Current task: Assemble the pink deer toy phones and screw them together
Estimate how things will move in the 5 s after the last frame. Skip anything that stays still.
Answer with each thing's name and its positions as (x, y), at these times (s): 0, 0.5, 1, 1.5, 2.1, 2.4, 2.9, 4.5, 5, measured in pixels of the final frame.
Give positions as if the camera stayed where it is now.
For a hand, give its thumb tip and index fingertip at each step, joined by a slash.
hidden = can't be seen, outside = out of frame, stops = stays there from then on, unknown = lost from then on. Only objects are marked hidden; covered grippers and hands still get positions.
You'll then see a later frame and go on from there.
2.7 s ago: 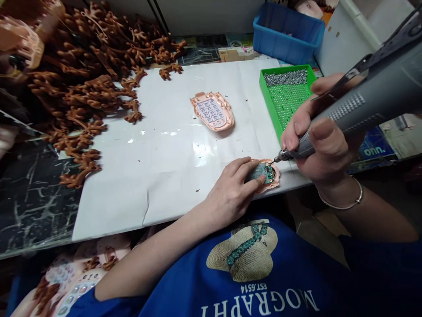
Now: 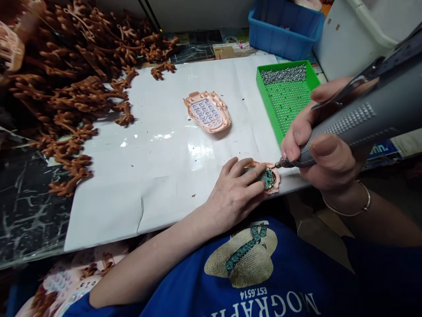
gray electric screwdriver: hidden hidden hidden (389, 112) outside outside outside hidden hidden
pink phone shell with green circuit board: (260, 180) (261, 180) (261, 180) (261, 180) (256, 178) (259, 178) (260, 180) (251, 188) (255, 175)
left hand: (267, 194)/(266, 188) (266, 194)/(268, 186) (267, 195)/(268, 186) (268, 194)/(267, 187) (242, 189)/(250, 172) (246, 190)/(253, 172) (247, 193)/(251, 174) (244, 173)/(240, 177) (255, 181)/(253, 163)

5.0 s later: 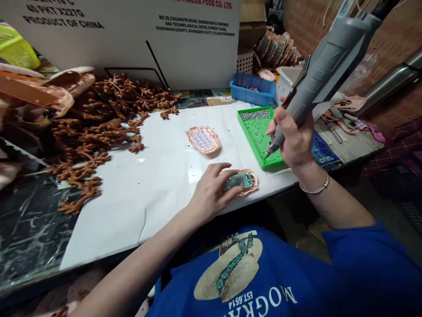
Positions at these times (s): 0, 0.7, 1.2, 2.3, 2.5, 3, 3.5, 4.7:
gray electric screwdriver: (320, 75) (304, 102) stops
thin metal hand tool: hidden (333, 132) hidden (254, 194) stops
left hand: (240, 186)/(239, 174) (246, 190)/(245, 178) (244, 191)/(244, 177) (246, 191)/(244, 178) (246, 191)/(244, 178) (246, 191)/(244, 178) (246, 191)/(244, 178) (246, 191)/(244, 181)
right hand: (283, 113)/(285, 102) (334, 136)/(338, 131) unknown

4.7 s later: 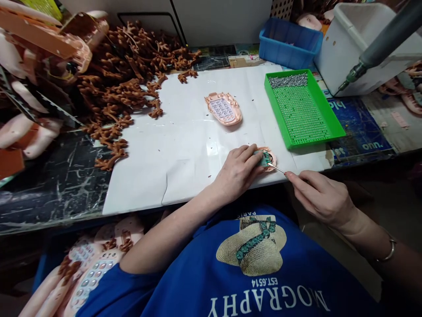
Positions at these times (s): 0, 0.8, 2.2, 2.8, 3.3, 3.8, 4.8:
pink phone shell with green circuit board: (260, 160) (261, 161) (261, 161) (261, 161) (254, 158) (229, 157) (211, 166)
thin metal hand tool: (282, 172) (288, 174) (283, 175) (313, 167) (387, 122) (356, 122) (356, 122)
left hand: (268, 169)/(265, 159) (267, 169)/(265, 158) (267, 169)/(266, 159) (266, 170)/(265, 158) (259, 172)/(260, 157) (237, 174)/(232, 146) (203, 149)/(206, 147)
right hand: (298, 184)/(288, 174) (292, 186)/(285, 179) (289, 184)/(281, 177) (330, 189)/(317, 174) (380, 106)/(369, 123) unknown

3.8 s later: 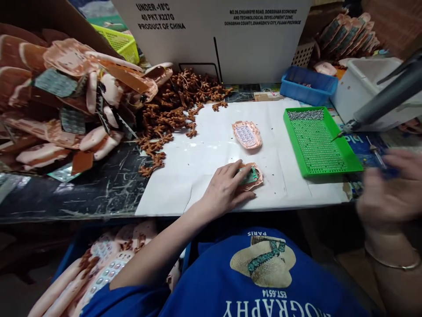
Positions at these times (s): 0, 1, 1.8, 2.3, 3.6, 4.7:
pink phone shell with green circuit board: (247, 177) (234, 185) (246, 181) stops
brown plastic antlers: hidden (242, 155) (256, 173) (255, 174) (265, 169) (256, 177)
left hand: (253, 194)/(252, 168) (230, 170)/(232, 168) (252, 190)/(252, 173) (252, 190)/(252, 174) (257, 180)/(260, 176) (250, 190)/(252, 174)

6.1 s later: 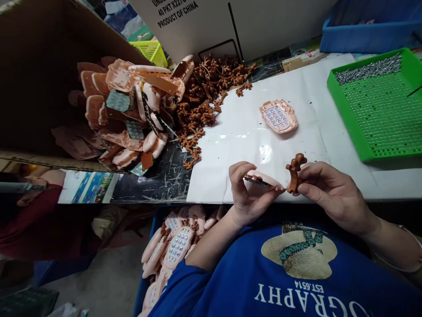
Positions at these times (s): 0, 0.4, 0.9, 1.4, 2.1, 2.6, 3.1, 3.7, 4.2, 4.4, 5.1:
pink phone shell with green circuit board: (264, 182) (263, 175) (267, 172) (275, 169) (278, 168) (276, 168) (278, 169) (265, 156) (264, 123) (246, 138) (255, 126)
brown plastic antlers: (295, 173) (293, 170) (298, 162) (297, 157) (290, 162) (292, 164) (296, 166) (275, 140) (264, 102) (261, 101) (254, 98)
pink phone back cover: (284, 131) (284, 131) (284, 131) (284, 131) (284, 131) (284, 131) (284, 131) (284, 131) (279, 118) (277, 114) (272, 115)
pink phone shell with white keypad: (278, 116) (278, 116) (278, 116) (278, 116) (278, 116) (278, 116) (278, 116) (278, 116) (272, 111) (270, 109) (276, 111)
left hand: (282, 187)/(256, 168) (282, 182)/(255, 161) (284, 179)/(261, 157) (288, 181)/(277, 147) (291, 179)/(282, 151) (289, 180)/(278, 156) (289, 180)/(281, 158) (277, 158)/(265, 135) (256, 124)/(258, 115) (239, 127)/(240, 117) (255, 123)/(256, 116)
right hand: (296, 187)/(298, 182) (294, 184)/(295, 179) (298, 176)/(301, 172) (299, 170)/(301, 167) (295, 168)/(298, 170) (288, 154)/(284, 150) (289, 152)/(287, 155) (303, 151)/(305, 136) (272, 133)/(279, 107) (272, 113)/(281, 89) (265, 125)/(267, 97)

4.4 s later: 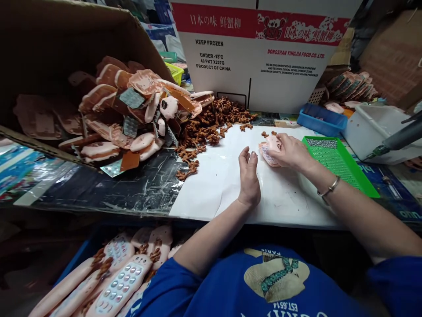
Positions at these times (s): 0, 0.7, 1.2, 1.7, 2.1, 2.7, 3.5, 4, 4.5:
gray electric screwdriver: (404, 138) (404, 138) (404, 138) (404, 138) (404, 138) outside outside outside outside
pink phone shell with green circuit board: (251, 163) (259, 156) (287, 189) (301, 203) (306, 244) (317, 205) (314, 201) stops
brown plastic antlers: (268, 141) (262, 138) (285, 171) (302, 190) (316, 225) (322, 182) (316, 177) stops
pink phone back cover: (270, 152) (269, 152) (288, 185) (297, 200) (298, 245) (309, 210) (307, 205) stops
left hand: (251, 153)/(248, 147) (262, 154)/(260, 150) (293, 191)/(291, 179) (297, 205)/(296, 198) (303, 234)/(309, 230) (324, 193)/(319, 192) (320, 188)/(312, 187) (323, 188)/(314, 186) (325, 186)/(314, 186)
right hand: (269, 150)/(277, 137) (265, 158)/(268, 140) (288, 202)/(300, 172) (314, 199)/(309, 191) outside (399, 154)/(413, 141) (378, 159)/(393, 148) (394, 164)/(392, 143) (350, 175)/(355, 163)

